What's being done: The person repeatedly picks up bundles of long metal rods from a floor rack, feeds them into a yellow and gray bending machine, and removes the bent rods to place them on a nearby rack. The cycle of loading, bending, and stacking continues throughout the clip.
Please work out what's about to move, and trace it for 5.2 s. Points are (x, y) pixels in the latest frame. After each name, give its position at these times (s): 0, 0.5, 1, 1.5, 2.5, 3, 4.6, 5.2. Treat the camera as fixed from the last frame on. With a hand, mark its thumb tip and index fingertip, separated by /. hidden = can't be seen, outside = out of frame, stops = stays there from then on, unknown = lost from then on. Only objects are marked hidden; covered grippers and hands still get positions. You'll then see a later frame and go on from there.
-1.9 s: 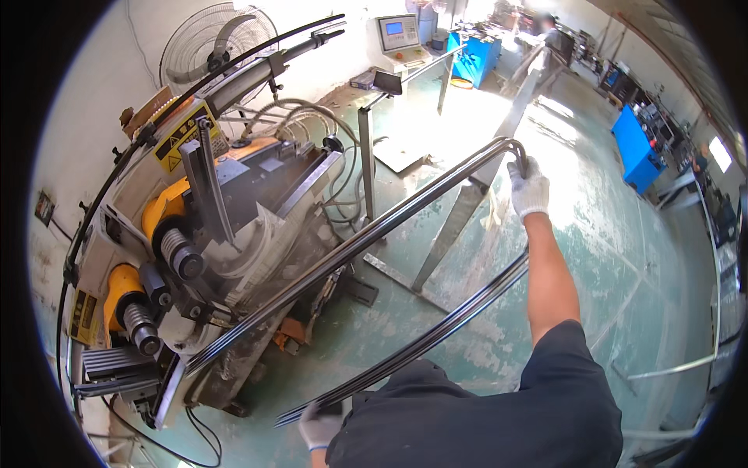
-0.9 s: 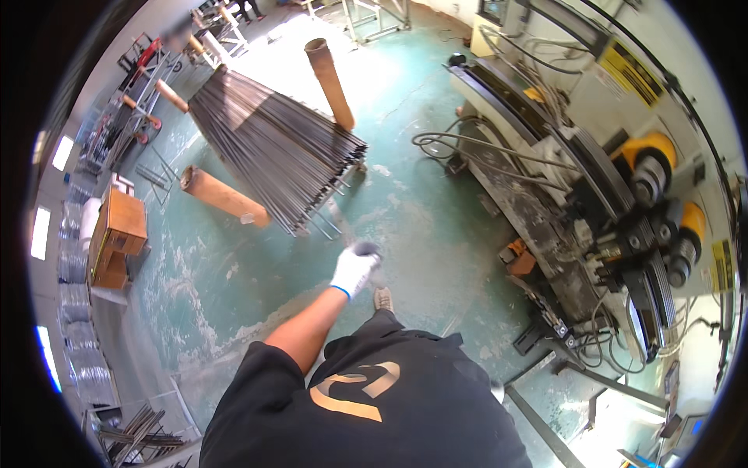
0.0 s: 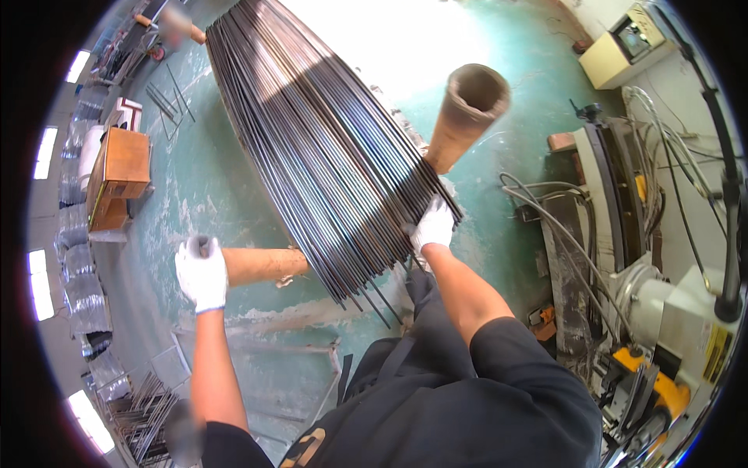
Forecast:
bundle of dark metal rods: hidden (348, 135) (343, 136) (336, 160) (566, 419) (629, 417) (629, 413) (632, 424)
left hand: (212, 244)/(204, 243) (209, 251)/(205, 247) (212, 252)/(208, 250) (354, 247)/(353, 241) (603, 367)/(608, 360) (696, 297)/(696, 297) (671, 257)/(672, 265) (673, 302)/(670, 307)
right hand: (408, 225)/(441, 195) (404, 222)/(415, 216) (399, 212)/(415, 208) (442, 320)/(461, 318) (554, 464)/(559, 462) (599, 459)/(599, 455) (622, 429)/(627, 424) (609, 439)/(610, 431)

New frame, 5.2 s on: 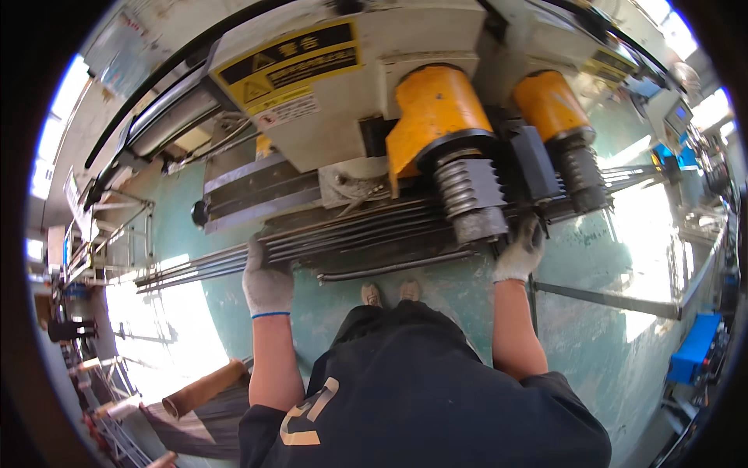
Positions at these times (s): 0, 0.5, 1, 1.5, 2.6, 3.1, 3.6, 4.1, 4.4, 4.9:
bundle of dark metal rods: (497, 207) (423, 210) (453, 209) (491, 220) (510, 196) (521, 191) (535, 198) (546, 218) stops
left hand: (249, 241)/(266, 227) (157, 272)/(163, 261) (139, 283)/(140, 269) (147, 304)/(153, 287) (249, 265)/(263, 255) (198, 253)/(212, 227) (104, 176)/(125, 144) outside outside outside
right hand: (537, 222)/(530, 212) (483, 289)/(479, 295) (465, 320)/(465, 322) (452, 285)/(456, 287) (515, 245)/(515, 238) (542, 191)/(531, 183) (543, 172)/(535, 164) (541, 169)/(539, 157) stops

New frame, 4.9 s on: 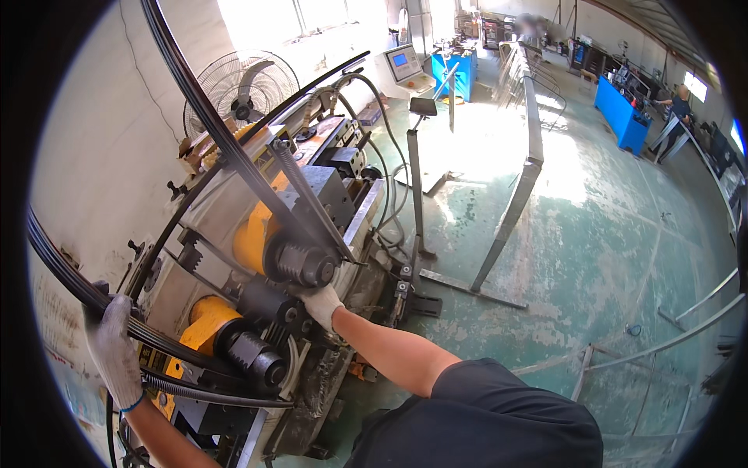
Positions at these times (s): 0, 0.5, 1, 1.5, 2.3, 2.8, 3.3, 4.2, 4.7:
bundle of dark metal rods: (304, 321) (304, 320) (303, 320) (297, 325) (294, 317) (303, 306) (537, 235) (534, 125) hidden
left hand: (116, 298)/(109, 287) (114, 298)/(107, 286) (106, 296)/(105, 288) (97, 306)/(97, 303) (100, 316)/(94, 311) (98, 350)/(92, 341) (337, 465)/(326, 452) (488, 396)/(479, 397) outside
right hand: (289, 288)/(290, 277) (290, 289)/(289, 279) (291, 288)/(290, 276) (300, 295)/(301, 289) (299, 299)/(300, 290) (306, 301)/(306, 296) (523, 215)/(521, 218) (516, 186)/(515, 174) (456, 415)/(447, 409)

